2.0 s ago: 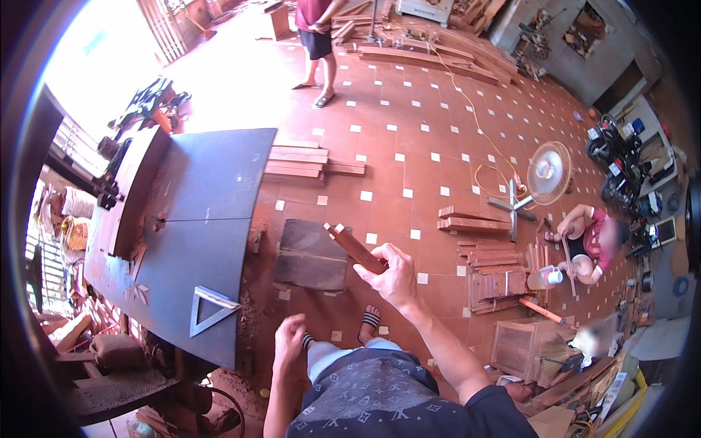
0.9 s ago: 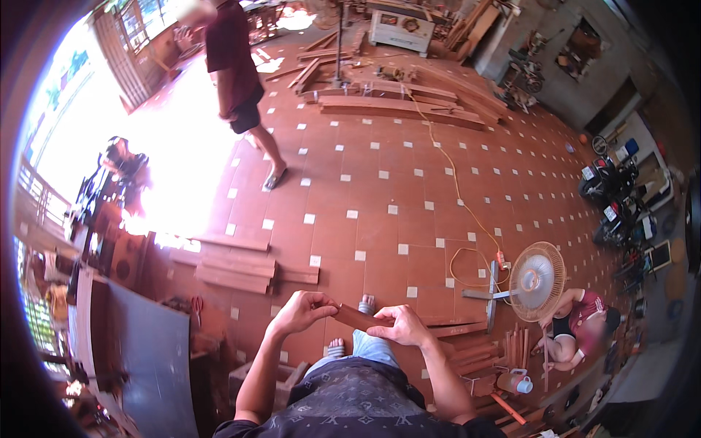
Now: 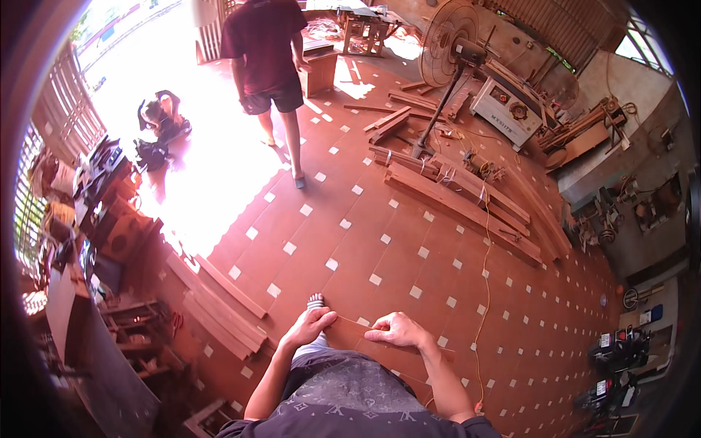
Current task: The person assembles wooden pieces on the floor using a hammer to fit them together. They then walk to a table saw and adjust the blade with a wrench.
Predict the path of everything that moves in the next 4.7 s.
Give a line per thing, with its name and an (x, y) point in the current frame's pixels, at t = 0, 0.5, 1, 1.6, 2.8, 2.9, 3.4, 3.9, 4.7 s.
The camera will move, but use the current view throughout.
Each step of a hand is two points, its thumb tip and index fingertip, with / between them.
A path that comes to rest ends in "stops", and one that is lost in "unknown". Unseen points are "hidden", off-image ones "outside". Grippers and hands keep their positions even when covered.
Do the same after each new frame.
short wooden rail with tenon: (375, 338) (333, 197) (305, 131) (232, 113) (177, 116) (178, 119) (169, 137) (173, 113) (187, 86)
left hand: (336, 313)/(328, 326) (283, 181)/(284, 198) (264, 143)/(270, 160) (201, 140)/(208, 143) (183, 135)/(189, 132) (186, 138)/(191, 136) (168, 166)/(172, 164) (153, 137)/(156, 137) (168, 107)/(171, 106)
right hand: (366, 336)/(376, 337) (366, 202)/(373, 207) (327, 117)/(334, 119) (245, 95)/(252, 98) (172, 106)/(171, 106) (171, 109)/(170, 110) (164, 117)/(164, 116) (184, 93)/(189, 93) (196, 71)/(200, 71)

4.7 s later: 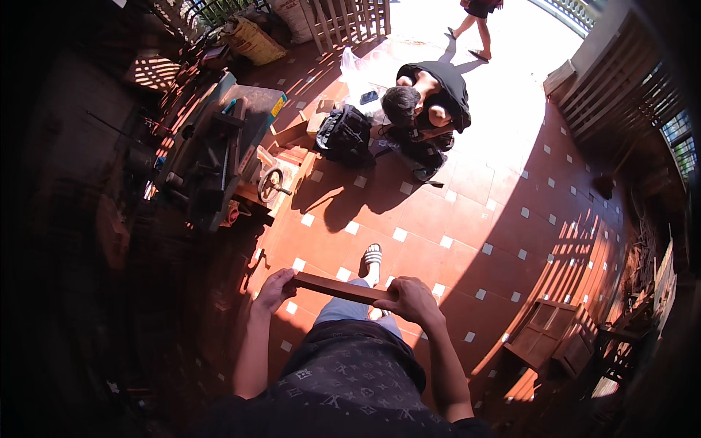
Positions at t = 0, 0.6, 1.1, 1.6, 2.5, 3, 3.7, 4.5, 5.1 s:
short wooden rail with tenon: (342, 289) (359, 203) (339, 160) (257, 211) (210, 275) (218, 285) (174, 292) (192, 336) (198, 394)
wooden-handled hammer: hidden hidden (201, 109) (201, 109) (201, 109) (197, 118) (175, 263) (187, 320) (188, 387)
wood chisel: hidden hidden hidden (178, 195) (178, 195) (178, 195) (178, 195) (194, 186) (173, 366)
left hand: (289, 270)/(293, 276) (305, 209)/(309, 214) (287, 212)/(293, 223) (241, 208)/(248, 212) (200, 273)/(204, 276) (208, 287)/(212, 290) (168, 291)/(173, 289) (186, 331)/(188, 330) (193, 389)/(194, 388)
right hand: (378, 306)/(394, 298) (392, 197)/(404, 191) (371, 146)/(368, 138) (288, 175)/(285, 171) (202, 114)/(200, 114) (208, 103)/(207, 101) (192, 266)/(192, 257) (196, 195)/(199, 186) (185, 366)/(188, 360)

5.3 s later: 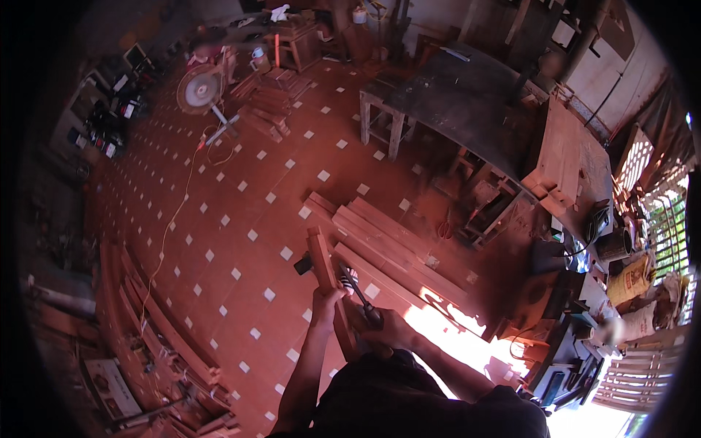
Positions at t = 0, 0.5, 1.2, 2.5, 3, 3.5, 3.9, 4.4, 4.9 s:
short wooden rail with tenon: (332, 293) (357, 116) (431, 75) (425, 107) stops
wooden-handled hammer: (344, 302) (395, 133) (460, 93) stops
wood chisel: (363, 300) (409, 149) (440, 102) (388, 115) (388, 115) (393, 122) (389, 115) stops
left hand: (341, 291)/(342, 288) (363, 126)/(362, 130) (422, 71)/(431, 71) (413, 132)/(423, 133) stops
right hand: (361, 336)/(368, 322) (377, 163)/(385, 171) (433, 96)/(428, 102) (374, 108)/(378, 123) (374, 110)/(378, 123) (378, 117)/(382, 129) (374, 107)/(376, 121) stops

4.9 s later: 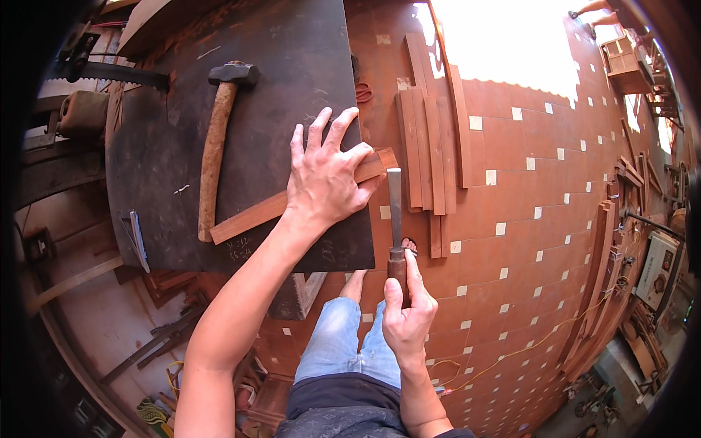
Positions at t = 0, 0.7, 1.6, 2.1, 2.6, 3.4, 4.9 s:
wood chisel: (396, 242) (398, 241) (405, 236) (403, 223) (414, 202) (405, 234) (396, 243)
right hand: (393, 281)/(406, 254) (394, 281)/(408, 254) (404, 274)/(415, 246) (401, 268)/(412, 240) (412, 237)/(423, 211) (401, 271)/(419, 242) (388, 283)/(402, 259)

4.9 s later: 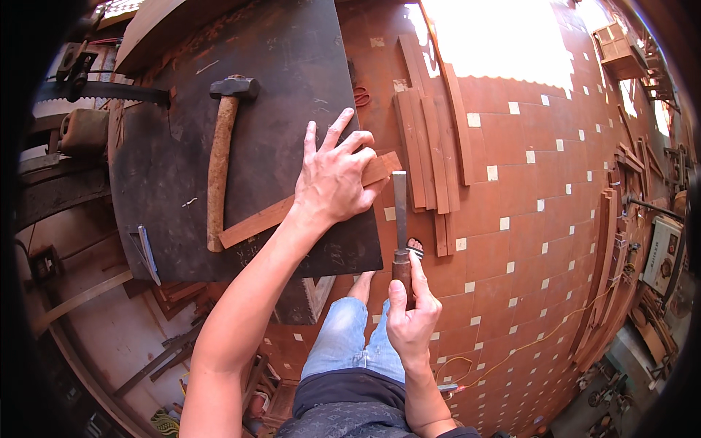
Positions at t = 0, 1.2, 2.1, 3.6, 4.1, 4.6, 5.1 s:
short wooden rail with tenon: (309, 200) (307, 200) (302, 205) hidden (491, 217) (584, 224) (622, 235)
wooden-handled hammer: (220, 158) (220, 158) (220, 158) (519, 311) (565, 373) (560, 346) (566, 303)
wood chisel: (402, 244) (404, 232) (315, 14) hidden hidden hidden hidden
left hand: (379, 179)/(369, 162) (379, 179)/(368, 161) (380, 183)/(370, 160) (360, 157)/(360, 132) (508, 216)/(491, 206) (594, 223)/(594, 214) (626, 230)/(624, 228)
right hand: (396, 283)/(408, 259) (405, 264)/(418, 236) (325, 42)/(343, 36) (426, 206)/(429, 171) (548, 347)/(546, 343) (550, 327)/(544, 332) (556, 297)/(553, 299)

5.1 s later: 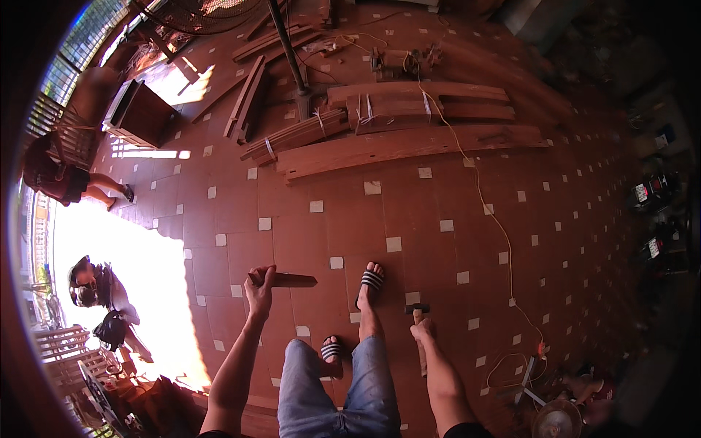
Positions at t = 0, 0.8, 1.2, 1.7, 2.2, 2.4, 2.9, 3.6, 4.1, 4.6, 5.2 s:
short wooden rail with tenon: (283, 280) (366, 208) (404, 178) (416, 173) (414, 202) (419, 208) (431, 202) (404, 186) (368, 192) (358, 196) (321, 213)
wooden-handled hammer: (421, 337) (405, 227) stops
long wooden plank with mortises: (416, 142) (416, 142) (416, 142) (407, 163) (404, 190) (402, 196) (392, 186) (363, 199) (372, 199) stops
left hand: (272, 269)/(270, 275) (335, 185)/(332, 186) (291, 166)/(272, 163) (295, 198)/(290, 186) (289, 228)/(289, 211) (290, 231)/(292, 221) (322, 205)/(323, 189) (294, 223)/(295, 211) (299, 202)/(296, 190) (236, 249)/(231, 245) (246, 242)/(244, 236)
right hand: (416, 329)/(420, 329) (367, 224)/(376, 223) (390, 176)/(391, 182) (410, 158)/(411, 164) (403, 187)/(406, 191) (405, 193)/(406, 193) (421, 194)/(424, 197) (393, 186)/(395, 190) (364, 201)/(373, 198) (370, 205)/(369, 192) (337, 220)/(336, 208)

